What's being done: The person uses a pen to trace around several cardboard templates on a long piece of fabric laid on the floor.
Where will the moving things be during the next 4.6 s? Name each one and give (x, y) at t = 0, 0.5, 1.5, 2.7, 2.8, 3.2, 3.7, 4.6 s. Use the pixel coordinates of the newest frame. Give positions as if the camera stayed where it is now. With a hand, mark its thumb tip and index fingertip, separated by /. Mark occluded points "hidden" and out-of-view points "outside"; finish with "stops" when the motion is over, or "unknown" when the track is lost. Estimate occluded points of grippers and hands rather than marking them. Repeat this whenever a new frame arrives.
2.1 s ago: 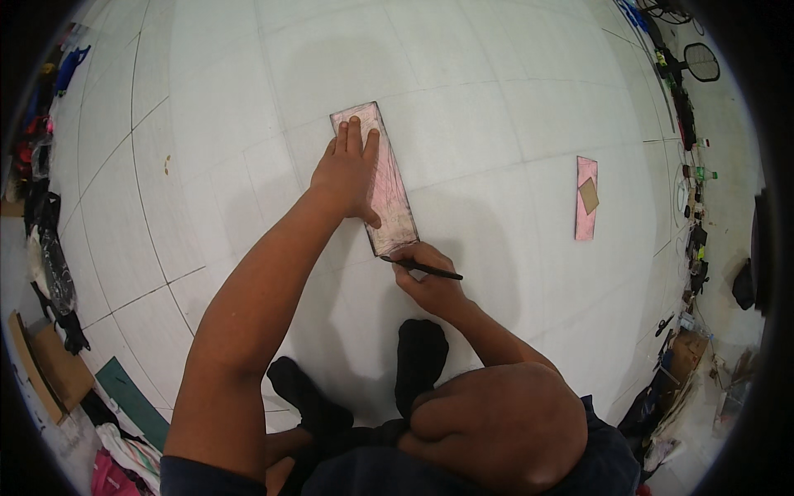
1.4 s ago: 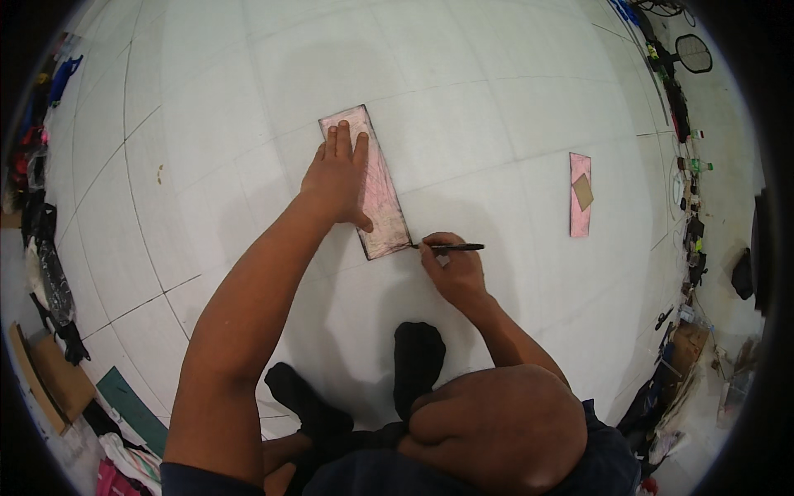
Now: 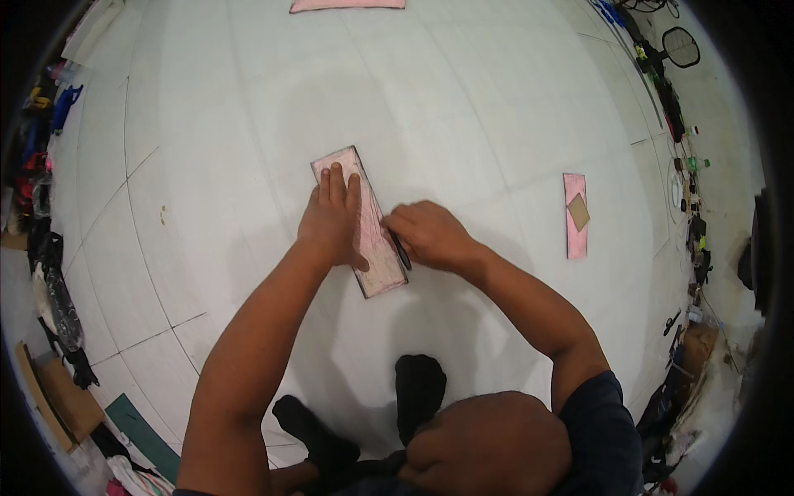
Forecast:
black pen: (399, 249) (475, 281) (435, 277) (436, 258) (435, 257) (438, 252) (434, 252) (443, 266)
long worn pink rectangular template: (362, 223) (362, 223) (376, 203) (399, 211) (399, 210) stops
left hand: (358, 266)/(349, 173) (360, 260)/(346, 174) (377, 264)/(385, 244) (390, 226)/(375, 179) (392, 225)/(374, 173) (385, 214)/(369, 166) (381, 213)/(367, 164) (386, 241)/(373, 159)
right hand: (392, 234)/(388, 224) (441, 269)/(440, 256) (428, 271)/(421, 255) (424, 252)/(422, 234) (423, 252)/(421, 234) (423, 249)/(421, 230) (422, 248)/(422, 229) (423, 269)/(428, 244)

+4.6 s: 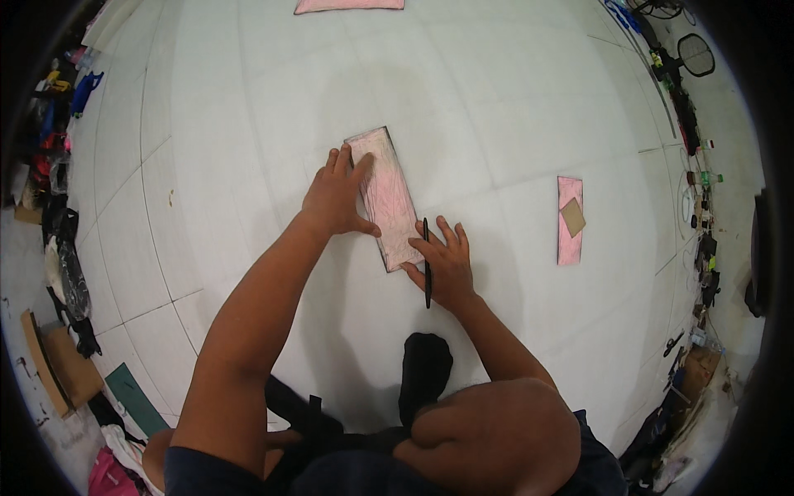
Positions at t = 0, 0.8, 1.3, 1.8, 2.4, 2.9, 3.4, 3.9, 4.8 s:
black pen: (427, 263) (441, 190) (412, 133) (411, 197) (476, 258) (420, 278) (465, 256) (411, 149) (469, 272)
left hand: (372, 235)/(364, 156) (389, 238)/(380, 151) (386, 238)/(380, 152) (384, 238)/(380, 151) (383, 237)/(379, 148) (383, 235)/(379, 148) (382, 236)/(378, 148) (381, 238)/(379, 150) (388, 236)/(372, 152)
right hand: (407, 265)/(412, 240) (424, 181)/(424, 160) (397, 134)/(395, 126) (414, 190)/(402, 178) (445, 258)/(446, 249) (399, 281)/(400, 276) (439, 254)/(440, 249) (398, 151)/(396, 139) (445, 267)/(446, 249)

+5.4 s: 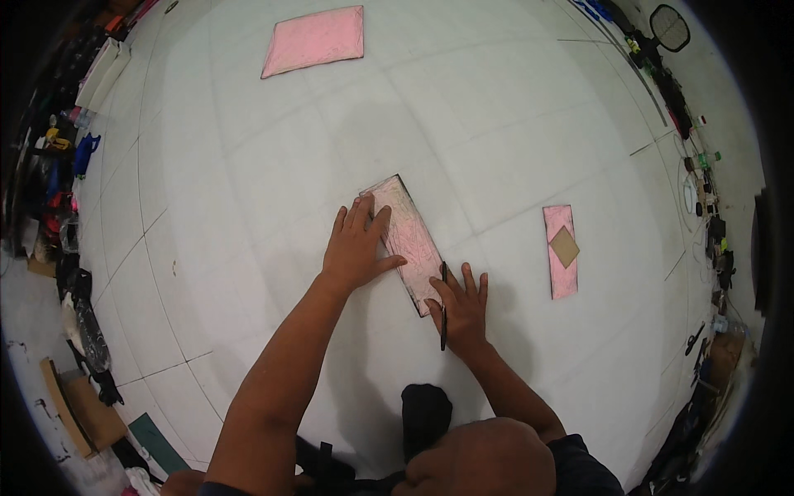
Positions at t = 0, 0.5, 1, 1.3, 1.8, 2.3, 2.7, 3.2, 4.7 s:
black pen: (444, 306) (443, 307) (444, 303) (444, 305) (443, 306) (464, 242) (432, 168) (439, 243) (445, 217)
left hand: (401, 262)/(384, 208) (403, 260)/(381, 203) (401, 257)/(377, 201) (409, 276)/(378, 199) (409, 278)/(393, 202) (415, 274)/(399, 191) stops
right hand: (429, 302)/(434, 280) (429, 301)/(432, 280) (429, 298)/(433, 275) (427, 301)/(432, 277) (426, 304)/(432, 279) (448, 230)/(446, 206) (411, 175)/(410, 167) (434, 238)/(427, 227) (432, 233)/(439, 228)

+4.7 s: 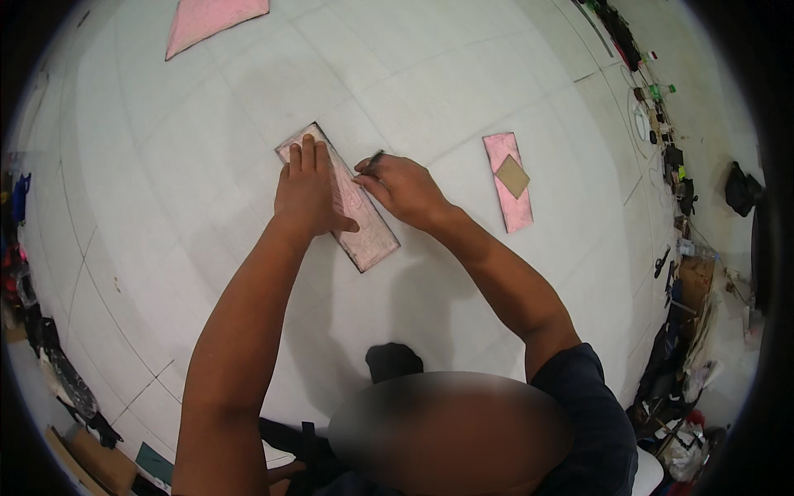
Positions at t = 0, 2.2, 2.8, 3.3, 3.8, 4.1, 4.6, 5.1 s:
black pen: (372, 161) (427, 213) (432, 202) hidden hidden hidden hidden (425, 195)
long worn pink rectangular template: (340, 198) (394, 156) (401, 150) (398, 147) (398, 147) (398, 147) (398, 147) (382, 164)
left hand: (347, 229)/(315, 142) (332, 251)/(291, 219) (326, 254)/(289, 213) (342, 246)/(307, 208) (337, 248)/(297, 206) (329, 254)/(288, 212) (322, 267)/(280, 222) (342, 213)/(301, 166)
right hand: (360, 181)/(367, 175) (411, 201)/(413, 182) (416, 185)/(416, 169) unknown

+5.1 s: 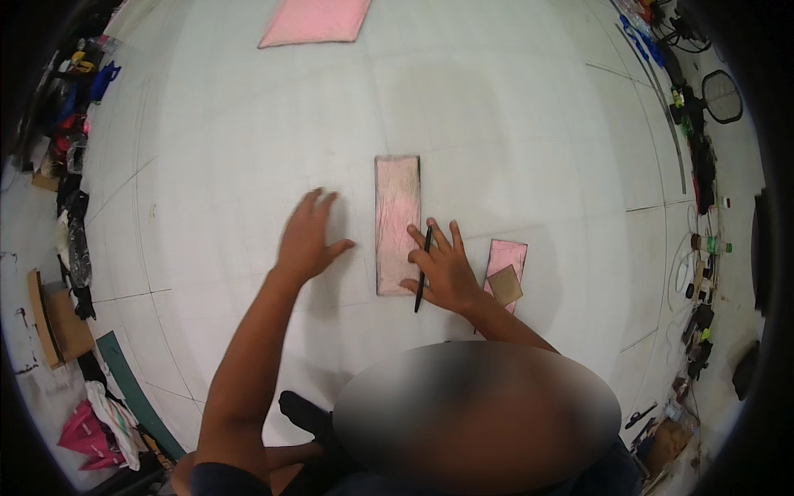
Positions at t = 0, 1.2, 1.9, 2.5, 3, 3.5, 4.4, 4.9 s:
black pen: (423, 268) (418, 268) (418, 269) (416, 267) (429, 268) (413, 303) (451, 217) (411, 165)
left hand: (347, 250)/(330, 197) (370, 242)/(361, 184) (369, 263)/(363, 182) (371, 262)/(379, 184) (372, 262)/(377, 183) (372, 260)/(377, 182) (370, 262)/(386, 184) (370, 264)/(384, 186)
right hand: (408, 282)/(416, 262) (403, 275)/(409, 261) (401, 278)/(404, 257) (400, 278)/(403, 255) (410, 272)/(412, 249) (393, 310)/(390, 300) (429, 212)/(427, 205) (403, 170)/(400, 158)

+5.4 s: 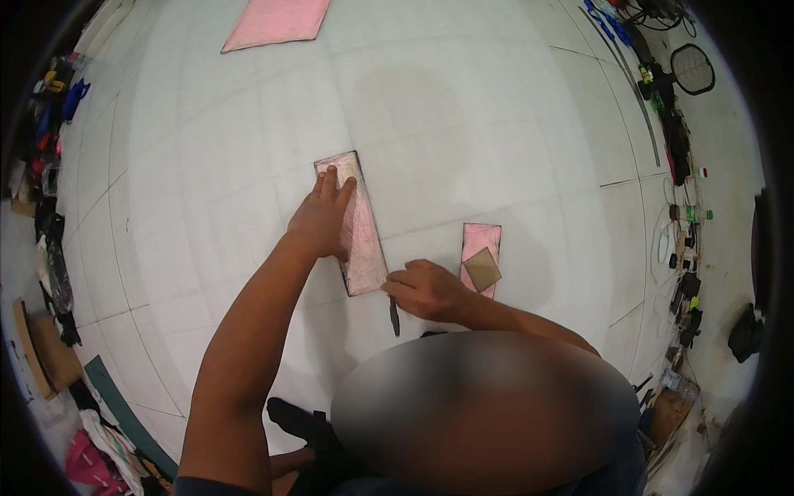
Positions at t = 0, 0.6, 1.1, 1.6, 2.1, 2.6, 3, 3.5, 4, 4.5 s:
black pen: (393, 312) (476, 301) (464, 304) (420, 279) (420, 279) (424, 277) (423, 278) (420, 279) (454, 197) (420, 147)
long worn pink rectangular template: (354, 224) (350, 225) (388, 223) (393, 213) stops
small pink rectangular template: (480, 270) (502, 284) (534, 313) stops
left hand: (340, 261)/(348, 179) (336, 262)/(328, 190) (376, 260)/(367, 184) (378, 247)/(369, 174) (376, 241)/(366, 172) unknown
right hand: (399, 295)/(389, 286) (463, 296)/(474, 285) (451, 299)/(461, 286) (412, 270)/(413, 260) (413, 270)/(413, 259) (414, 270)/(415, 257) (413, 271)/(416, 257) (411, 273)/(414, 259) (432, 185)/(431, 166) (407, 146)/(406, 136)

